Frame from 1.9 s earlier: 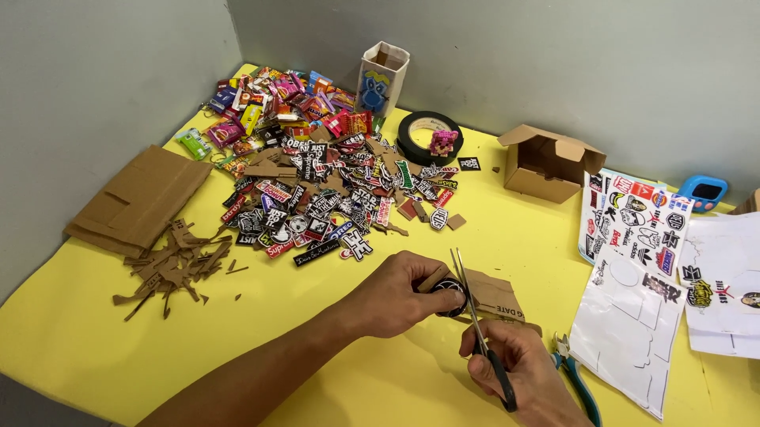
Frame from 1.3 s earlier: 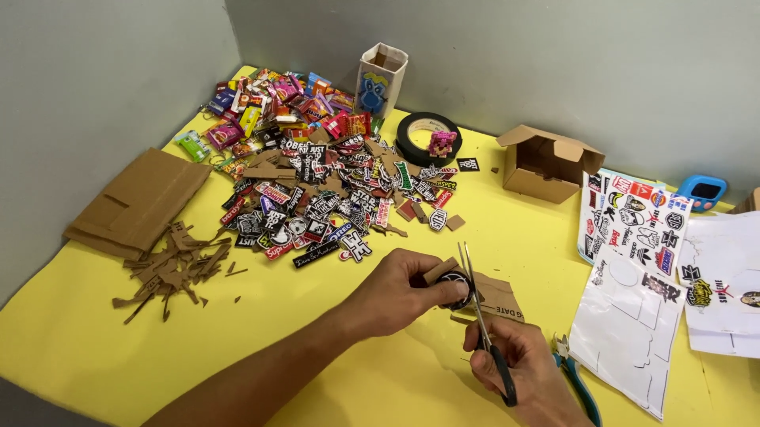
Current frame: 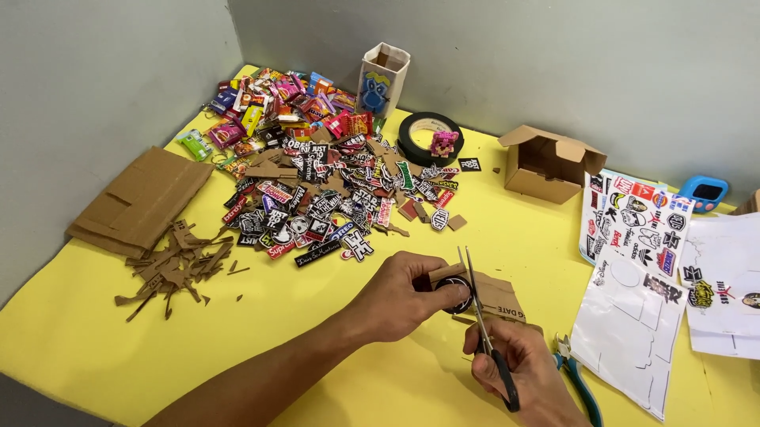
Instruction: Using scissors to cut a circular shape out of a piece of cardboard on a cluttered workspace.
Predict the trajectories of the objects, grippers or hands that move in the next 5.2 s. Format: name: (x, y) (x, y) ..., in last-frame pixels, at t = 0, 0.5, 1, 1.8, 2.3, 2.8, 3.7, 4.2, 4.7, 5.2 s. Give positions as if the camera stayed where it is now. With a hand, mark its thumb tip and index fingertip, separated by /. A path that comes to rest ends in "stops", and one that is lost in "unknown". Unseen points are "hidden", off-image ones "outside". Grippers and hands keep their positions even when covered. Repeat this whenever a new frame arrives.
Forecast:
left hand: (466, 291)/(437, 304) (466, 291)/(437, 304) (466, 295)/(438, 307) (466, 280)/(476, 268) (470, 284)/(468, 296) (471, 286)/(479, 288) (471, 285)/(483, 276) (471, 284)/(482, 280) (469, 286)/(479, 289) (467, 284)/(477, 283)

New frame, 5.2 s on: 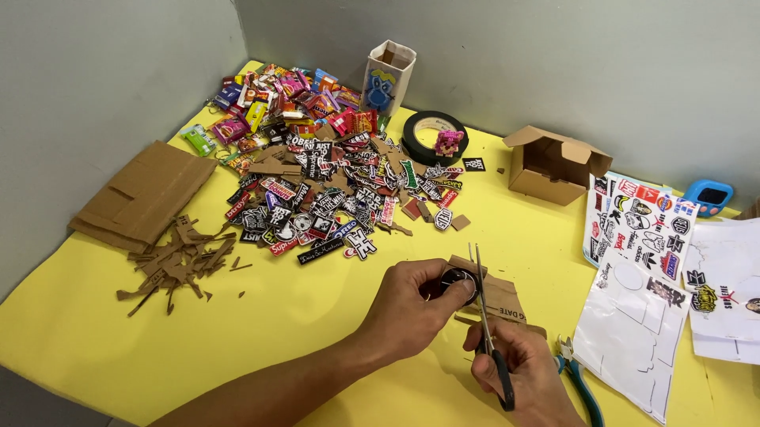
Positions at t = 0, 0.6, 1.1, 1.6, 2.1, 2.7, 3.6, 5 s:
left hand: (471, 284)/(481, 282) (472, 285)/(483, 282) (472, 288)/(453, 311) (469, 278)/(469, 293) (467, 281)/(465, 296) stops
right hand: (474, 353)/(471, 354) (469, 348)/(470, 355) (469, 352)/(472, 355) (471, 352)/(471, 354) (468, 357)/(464, 352) (469, 354)/(466, 357) (458, 350)/(463, 356) (477, 358)/(462, 355)

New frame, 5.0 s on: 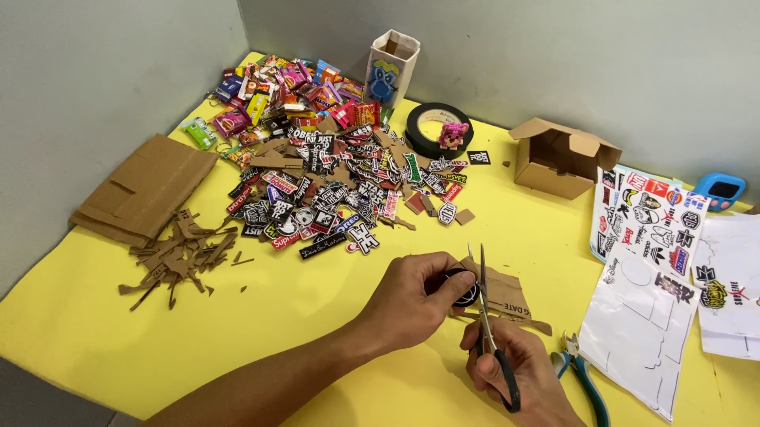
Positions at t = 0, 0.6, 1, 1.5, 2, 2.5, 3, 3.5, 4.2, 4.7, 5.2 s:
left hand: (470, 276)/(466, 293) (470, 275)/(447, 299) (470, 276)/(445, 301) (468, 277)/(448, 301) (467, 277)/(450, 300) (469, 280)/(443, 300) (474, 283)/(456, 303) (472, 285)/(445, 305) (472, 289)/(450, 307) (471, 294)/(450, 309) (470, 296)/(448, 310)

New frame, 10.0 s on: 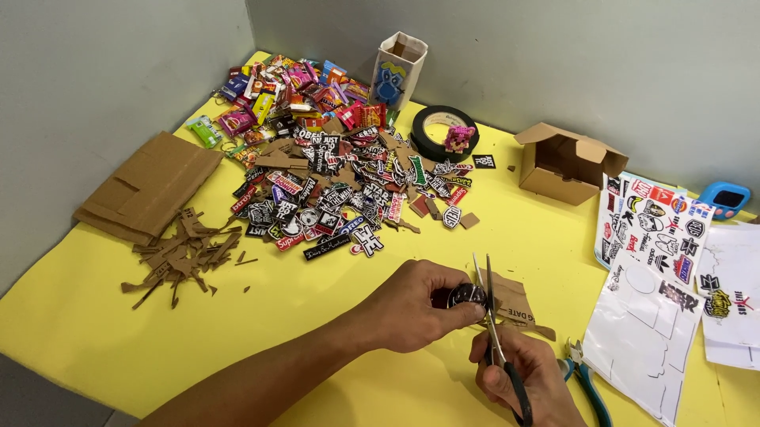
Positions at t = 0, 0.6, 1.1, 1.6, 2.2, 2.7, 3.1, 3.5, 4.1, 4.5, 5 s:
black-handled scissors: (494, 339) (493, 340) (492, 340) (491, 341) (499, 332) (496, 333) (497, 334) (496, 337) (498, 331) (542, 314) (574, 284)
round black sticker on cardboard: (468, 300) (467, 302) (465, 303) (463, 305) (474, 294) (471, 294) (471, 296) (470, 299) (472, 302) (466, 274) (462, 268)
left hand: (481, 309)/(443, 316) (480, 315)/(451, 323) (476, 316)/(455, 324) (475, 317)/(456, 326) (483, 296)/(460, 316) (480, 294)/(454, 312) (481, 295)/(456, 315) (479, 298)/(445, 313) (482, 302)/(450, 316) (473, 285)/(464, 289) (457, 274)/(461, 277)
right hand: (489, 371)/(475, 362) (490, 372)/(476, 364) (490, 373)/(476, 366) (488, 376)/(477, 370) (489, 360)/(484, 358) (485, 359)/(481, 359) (493, 366)/(479, 358) (492, 366)/(479, 362) (489, 356)/(480, 356) (504, 331)/(508, 317) (542, 317)/(571, 283)

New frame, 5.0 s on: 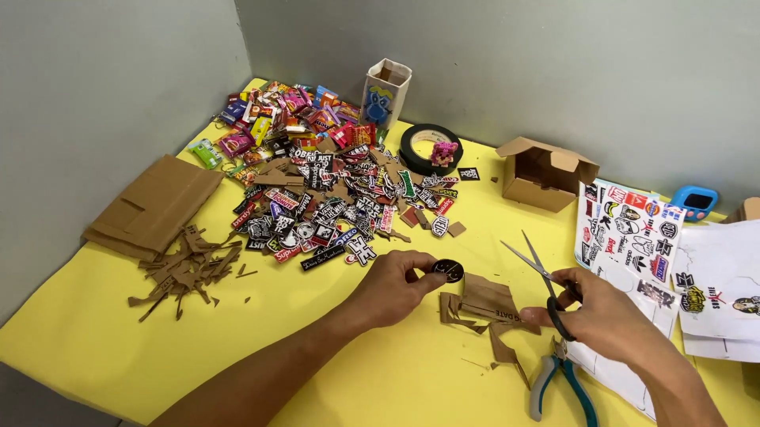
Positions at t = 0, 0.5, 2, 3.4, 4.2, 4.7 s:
black-handled scissors: (549, 280) (528, 267) (528, 257) stops
cardboard piece printed DATE: (488, 298) (488, 298) (503, 297) (509, 283) stops
bunch of cardboard trimmings: (457, 316) (457, 316) (461, 312) (456, 306) (450, 265) (401, 242)
left hand: (443, 275)/(447, 279) (443, 284)/(439, 284) (471, 322)/(459, 291) (450, 316)/(450, 287) (448, 268)/(462, 244) (394, 239)/(398, 217)
right hand: (522, 312)/(549, 281) (546, 288)/(554, 292) (493, 318)/(494, 266) (463, 317)/(463, 312) (452, 272)/(451, 264) (402, 250)/(401, 244)

